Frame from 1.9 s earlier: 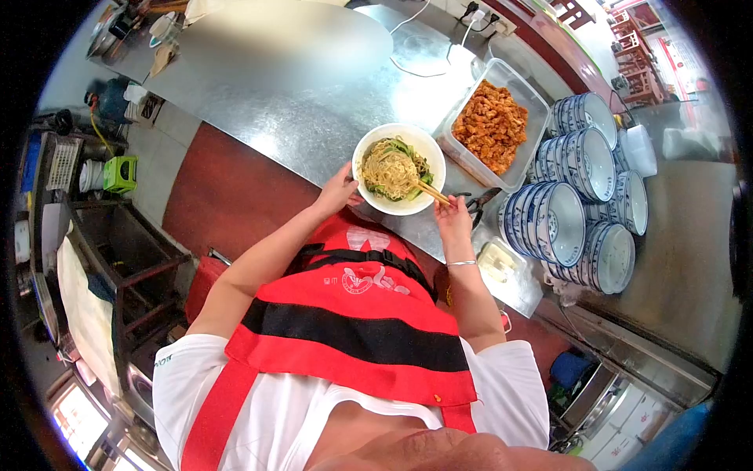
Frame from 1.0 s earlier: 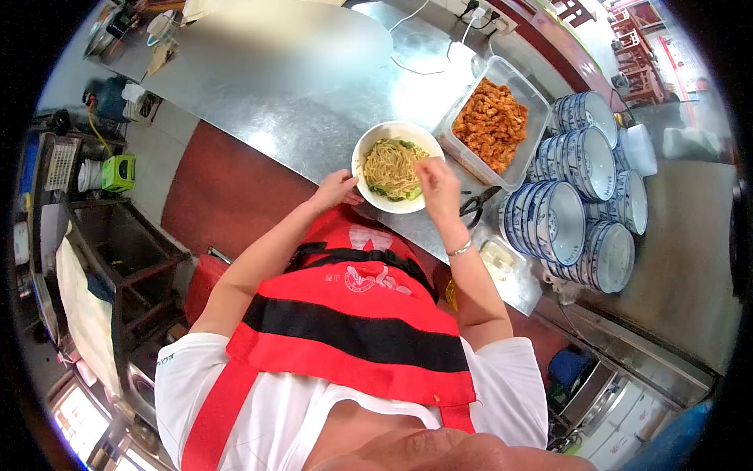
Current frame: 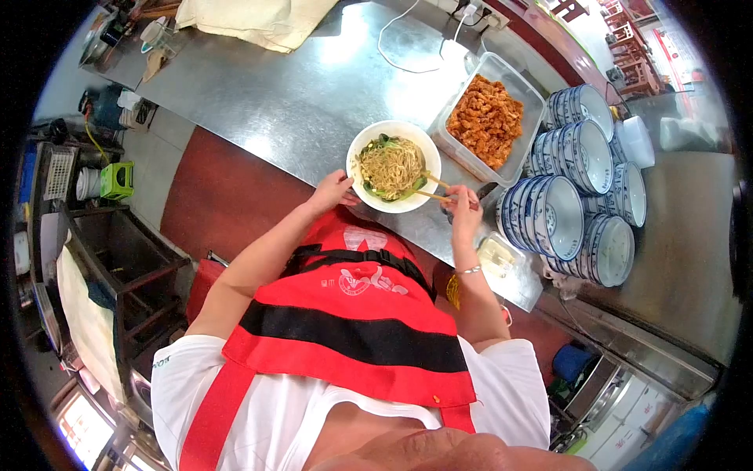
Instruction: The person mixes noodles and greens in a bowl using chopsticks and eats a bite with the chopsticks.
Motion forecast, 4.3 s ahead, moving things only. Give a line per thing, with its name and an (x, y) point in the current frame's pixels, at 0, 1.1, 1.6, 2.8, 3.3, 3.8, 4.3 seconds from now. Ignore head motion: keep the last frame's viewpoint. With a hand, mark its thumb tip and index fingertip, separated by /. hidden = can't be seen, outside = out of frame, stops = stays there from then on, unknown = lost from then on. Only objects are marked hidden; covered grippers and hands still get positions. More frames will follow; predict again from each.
wooden chopsticks: (437, 190) (399, 169) (390, 183) (418, 150) (400, 187) (387, 177) (433, 186)
right hand: (463, 187)/(453, 190) (405, 164)/(405, 165) (398, 186)/(400, 184) (430, 157)/(433, 155) (414, 200)/(418, 196) (399, 190)/(400, 185) (457, 183)/(446, 185)

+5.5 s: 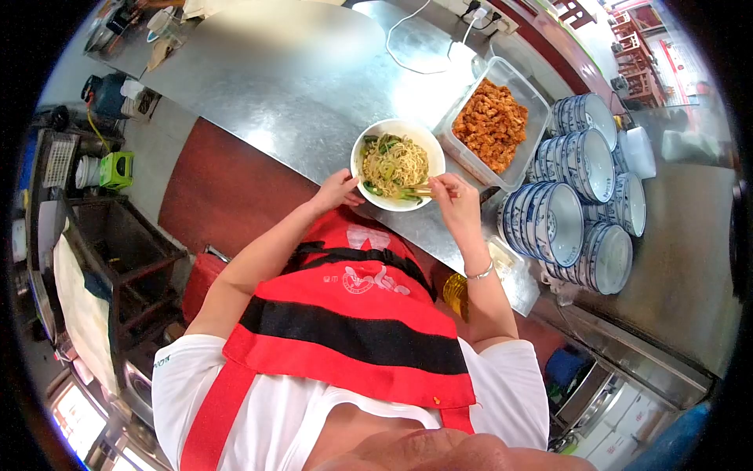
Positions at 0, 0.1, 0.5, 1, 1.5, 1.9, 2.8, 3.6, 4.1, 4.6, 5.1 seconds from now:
wooden chopsticks: (421, 191) (421, 184) (412, 172) (406, 156) (413, 150) (442, 153) (429, 184) (431, 175) (429, 170) (397, 162) (422, 157)
left hand: (358, 176)/(360, 178) (358, 178)/(358, 180) (358, 178)/(357, 181) (358, 179)/(358, 179) (359, 177)/(356, 180) (357, 178)/(353, 180) (359, 176)/(361, 177) (342, 181)/(342, 185) (317, 194)/(316, 185) (319, 192)/(316, 186) (323, 187)/(321, 191)
right hand: (437, 180)/(439, 182) (438, 178)/(442, 180) (426, 163)/(424, 167) (430, 145)/(426, 151) (432, 146)/(429, 147) (462, 151)/(460, 151) (452, 172)/(442, 179) (451, 178)/(449, 178) (442, 171)/(443, 171) (418, 154)/(411, 160) (470, 158)/(458, 161)

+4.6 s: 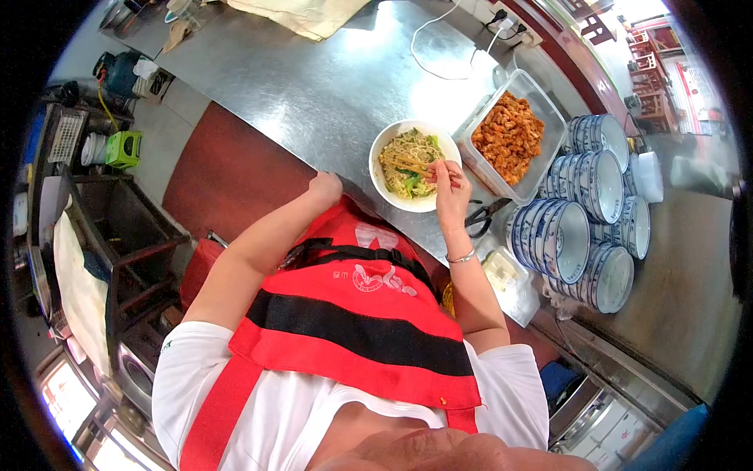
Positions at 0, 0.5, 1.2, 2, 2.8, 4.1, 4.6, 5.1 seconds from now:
wooden chopsticks: (419, 168) (443, 166) (563, 336) (421, 159) (433, 158) (432, 172) (420, 172) (441, 172)
right hand: (441, 163)/(432, 168) (490, 171)/(478, 173) (660, 247)/(636, 270) (439, 161)/(438, 164) (473, 160)/(461, 166) (462, 169)/(451, 174) (448, 168)/(439, 176) (484, 173)/(471, 179)

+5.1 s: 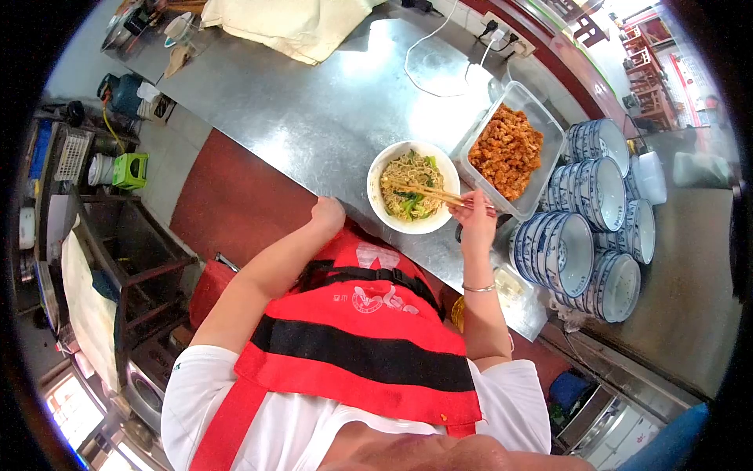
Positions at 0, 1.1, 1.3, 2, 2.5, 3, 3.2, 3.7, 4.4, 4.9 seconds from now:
wooden chopsticks: (437, 194) (419, 187) (420, 202) (415, 185) (417, 191) (406, 194) (411, 192) (413, 194) (439, 180) (473, 194)
right hand: (480, 193)/(467, 199) (447, 188)/(440, 192) (439, 199)/(439, 203) (437, 183)/(435, 189) (438, 192)/(438, 194) (423, 193)/(426, 193) (431, 188)/(428, 192) (432, 193)/(432, 195) (457, 185)/(450, 189) (505, 195)/(492, 201)

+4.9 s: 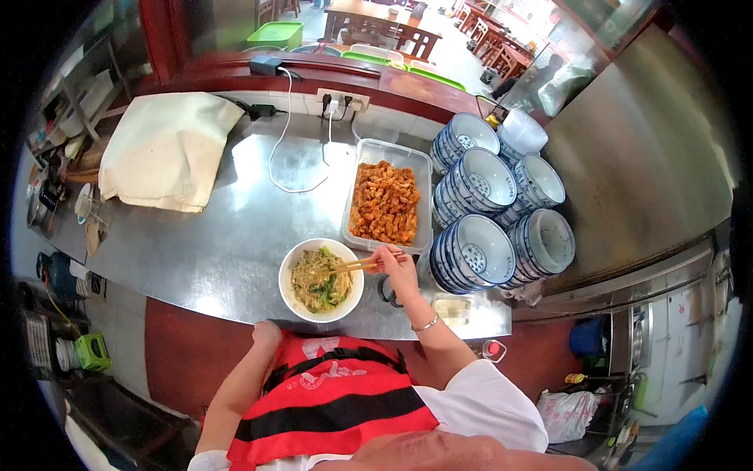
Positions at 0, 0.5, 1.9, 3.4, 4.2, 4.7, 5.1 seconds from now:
wooden chopsticks: (356, 264) (395, 250) (332, 295) (348, 272) (315, 275) stops
right hand: (382, 248)/(375, 259) (455, 207)/(442, 228) (343, 281)/(342, 290) (370, 256)/(366, 266) (327, 264)/(327, 271) stops

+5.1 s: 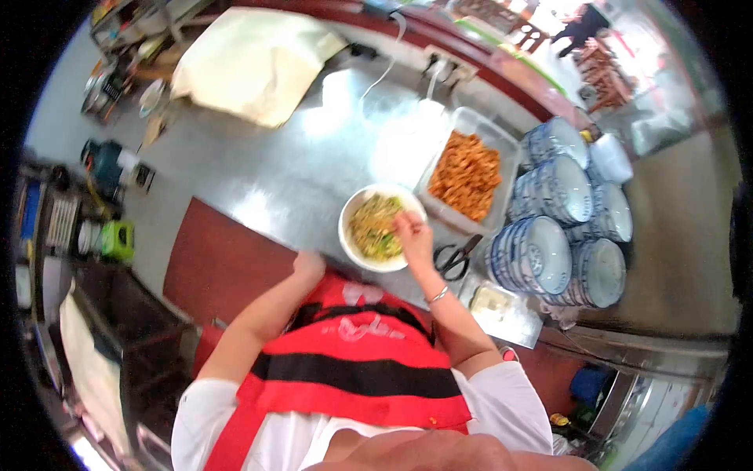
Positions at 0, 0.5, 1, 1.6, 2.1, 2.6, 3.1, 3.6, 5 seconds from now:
wooden chopsticks: (386, 220) (384, 222) (411, 212) (512, 333) (447, 203) (422, 232) (430, 228) (505, 274) (502, 420)
right hand: (398, 218)/(395, 221) (400, 216)/(396, 224) (464, 208)/(451, 216) (597, 226)/(570, 257) (528, 196)/(506, 208) (442, 223)/(437, 233) (462, 217)/(453, 229) (586, 219)/(567, 243) (630, 435)/(616, 421)

